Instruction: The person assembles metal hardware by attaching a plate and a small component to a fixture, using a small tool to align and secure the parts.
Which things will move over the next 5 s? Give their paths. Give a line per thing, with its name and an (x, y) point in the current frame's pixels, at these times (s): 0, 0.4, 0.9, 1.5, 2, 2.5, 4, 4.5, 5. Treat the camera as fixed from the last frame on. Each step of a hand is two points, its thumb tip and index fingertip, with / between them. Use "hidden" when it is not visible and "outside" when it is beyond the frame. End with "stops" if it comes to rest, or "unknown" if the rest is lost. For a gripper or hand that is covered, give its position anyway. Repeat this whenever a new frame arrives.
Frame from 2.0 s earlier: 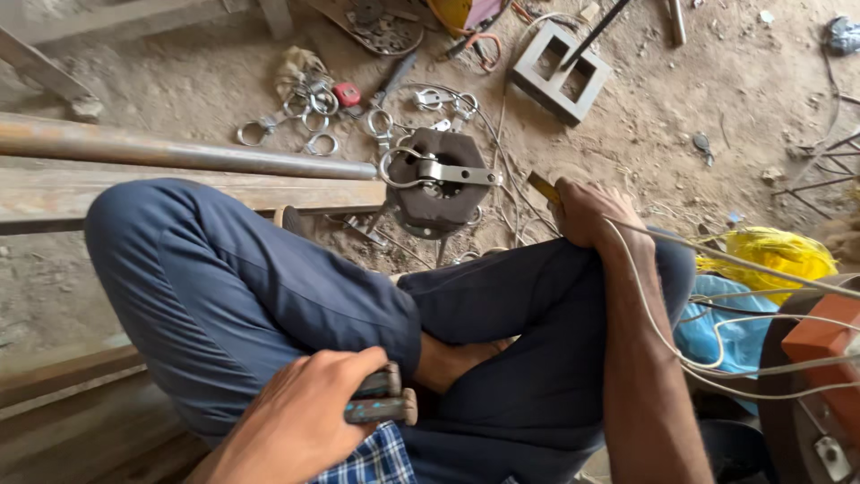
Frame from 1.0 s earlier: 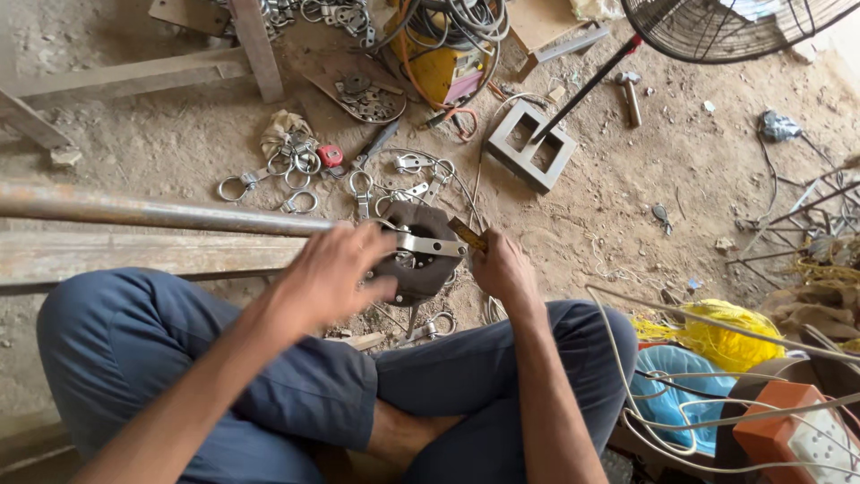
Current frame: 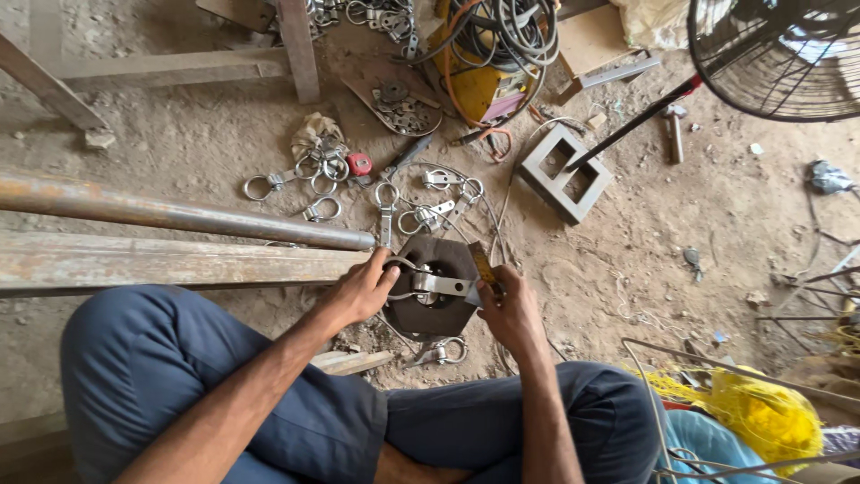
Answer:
small gray square metal plate: (474, 293) (487, 282) (455, 282) (448, 292) (449, 289) (453, 274) (446, 291) (448, 289) (457, 278)
rusty yellow flat metal strip: (482, 265) (504, 251) (520, 253) (498, 273) (500, 267) (487, 271) (528, 252) (530, 242) (529, 243)
left hand: (395, 269)/(386, 256) (429, 265)/(436, 237) (446, 307)/(455, 261) (440, 314)/(444, 286) (448, 315)/(449, 281) (456, 303)/(454, 254) (458, 319)/(445, 273) (460, 314)/(450, 268) (451, 299)/(458, 277)
right hand: (483, 286)/(486, 283) (495, 278)/(496, 280) (512, 276)/(502, 271) (491, 289)/(503, 283) (492, 280)/(503, 277) (470, 281)/(466, 291) (518, 261)/(514, 279) (523, 255)/(515, 272) (520, 255)/(514, 270)

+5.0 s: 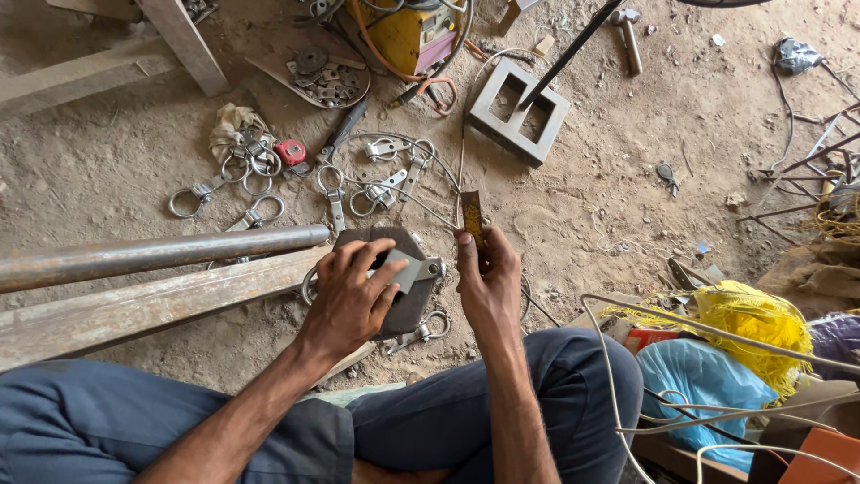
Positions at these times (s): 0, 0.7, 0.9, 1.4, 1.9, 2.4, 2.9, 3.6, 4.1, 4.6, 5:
rusty yellow flat metal strip: (472, 218) (469, 217) (476, 220) (474, 219) (476, 218) (454, 233) (433, 269) (419, 273) stops
left hand: (399, 293)/(404, 267) (400, 304)/(390, 278) (398, 306)/(393, 273) (400, 295)/(392, 259) (403, 302)/(399, 280) (401, 301)/(401, 280) (400, 301)/(399, 281) stops
right hand: (463, 235)/(462, 250) (464, 242)/(467, 235) (467, 243)/(473, 235) (465, 245)/(471, 237) (468, 239)/(472, 235) (451, 250)/(459, 242) (438, 292)/(442, 282) (422, 292)/(426, 282) stops

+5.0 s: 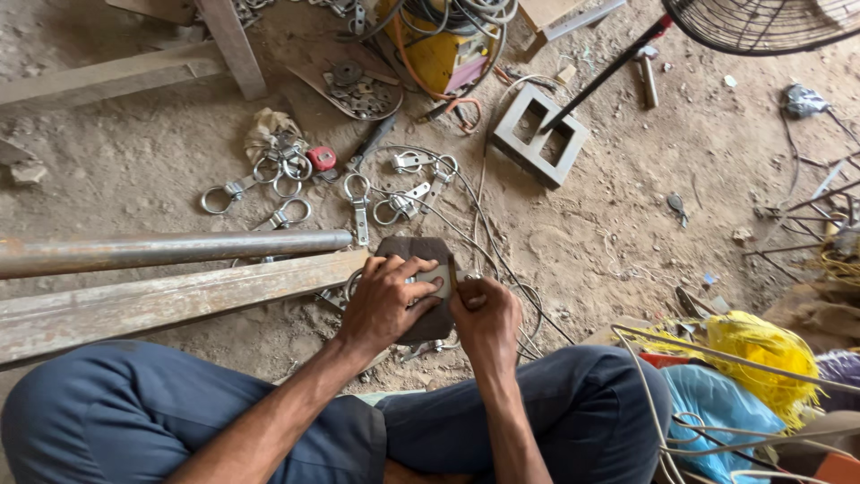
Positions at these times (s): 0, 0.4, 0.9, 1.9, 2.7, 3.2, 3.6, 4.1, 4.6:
rusty yellow flat metal strip: (453, 278) (452, 278) (452, 280) (486, 300) (456, 285) (453, 282) (453, 287) (467, 310) (465, 286)
right hand: (455, 292)/(458, 290) (456, 293)/(457, 289) (453, 297)/(456, 296) (481, 320)/(486, 319) (460, 307)/(462, 300) (454, 302)/(457, 297) (453, 308)/(458, 305) (458, 334)/(463, 324) (488, 303)/(485, 294)

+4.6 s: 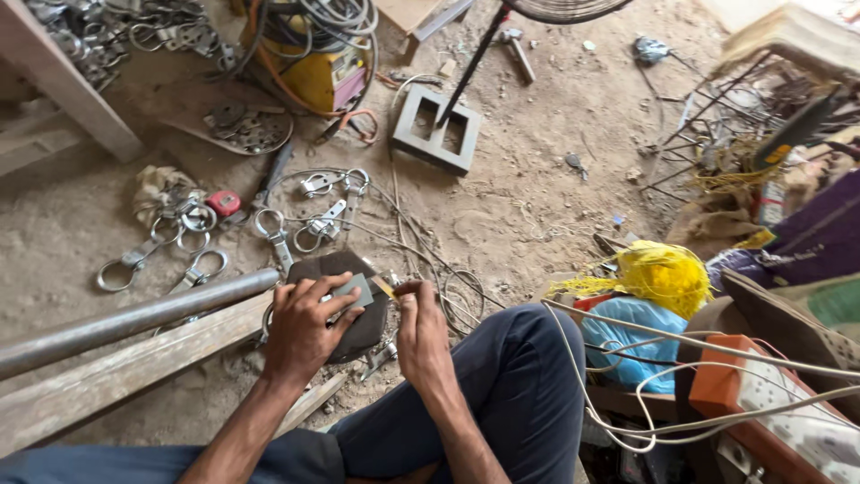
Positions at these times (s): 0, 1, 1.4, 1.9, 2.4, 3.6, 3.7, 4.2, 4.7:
right hand: (410, 295)/(406, 287) (374, 308)/(376, 292) (375, 311)/(376, 297) (378, 307)/(383, 281) (392, 303)/(391, 274) (384, 308)/(381, 282) stops

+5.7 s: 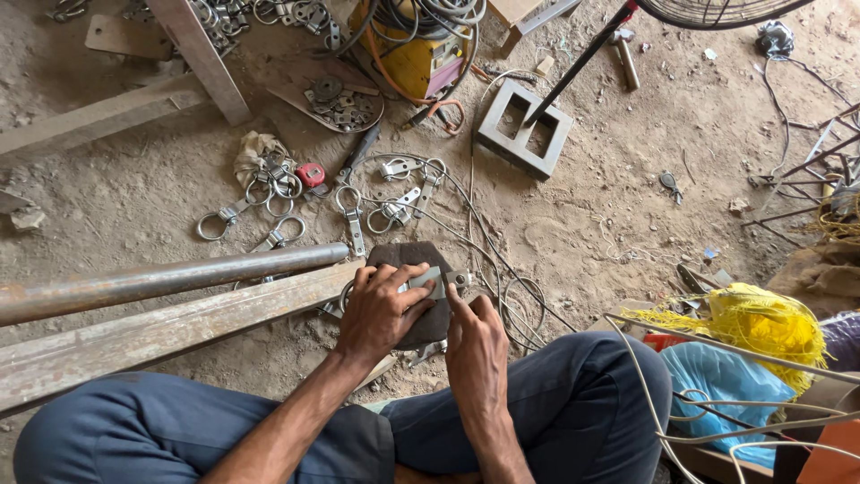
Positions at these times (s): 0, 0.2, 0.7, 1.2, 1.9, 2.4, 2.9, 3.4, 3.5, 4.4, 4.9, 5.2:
rusty yellow flat metal strip: (450, 288) (452, 283) (449, 284) (453, 311) (458, 301) (448, 299) (448, 296) (447, 295) (447, 300) (450, 305) (452, 311) (470, 304)
left hand: (428, 306)/(428, 287) (430, 306)/(429, 289) (427, 306)/(428, 288) (429, 305)/(429, 288) (430, 307)/(429, 288) (429, 305)/(430, 289) (429, 306)/(431, 289) (429, 306)/(429, 289) (430, 305)/(430, 289) (433, 305)/(432, 290) (433, 305)/(432, 289) (430, 297)/(426, 269)
right hand: (455, 313)/(452, 286) (460, 309)/(460, 284) (453, 312)/(449, 287) (469, 334)/(470, 307) (466, 304)/(465, 297) (449, 306)/(449, 296) (449, 306)/(449, 297) (449, 303)/(448, 293) (449, 305)/(448, 292) (451, 310)/(451, 298) (454, 320)/(454, 308) (465, 319)/(471, 303)

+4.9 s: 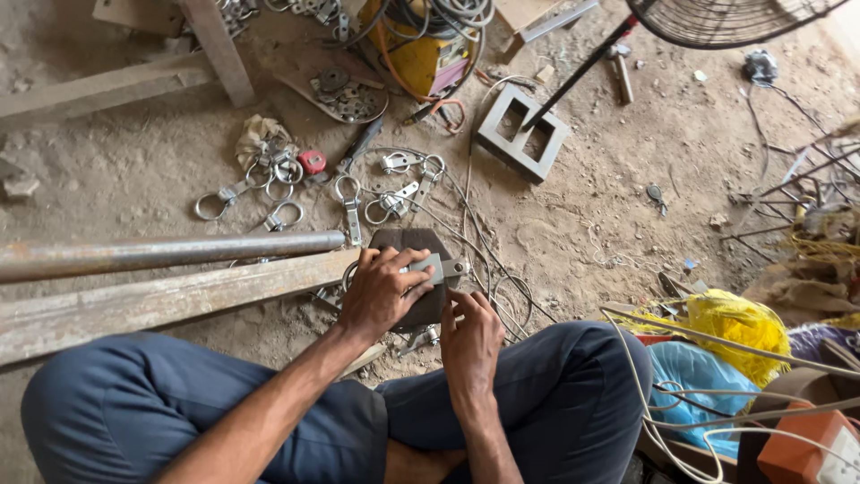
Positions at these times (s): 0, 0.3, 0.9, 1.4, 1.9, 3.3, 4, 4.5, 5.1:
small gray square metal plate: (426, 270) (423, 264) (408, 275) (419, 283) (408, 293) (415, 291) stops
rusty yellow flat metal strip: (447, 296) (465, 289) (431, 275) (437, 282) (431, 315) (431, 304) stops
left hand: (429, 291)/(429, 276) (427, 282)/(425, 255) (423, 291)/(421, 253) (430, 296)/(431, 259) (436, 297)/(427, 284) (442, 360)/(443, 347) (450, 388)/(456, 373) (447, 395)/(470, 347) (464, 400)/(496, 387)
right hand: (449, 305)/(450, 294) (460, 304)/(466, 290) (433, 287)/(441, 270) (440, 292)/(450, 276) (445, 308)/(449, 296) (458, 359)/(438, 356) (437, 338)/(435, 352) (434, 344)/(436, 330) (404, 373)/(424, 315)

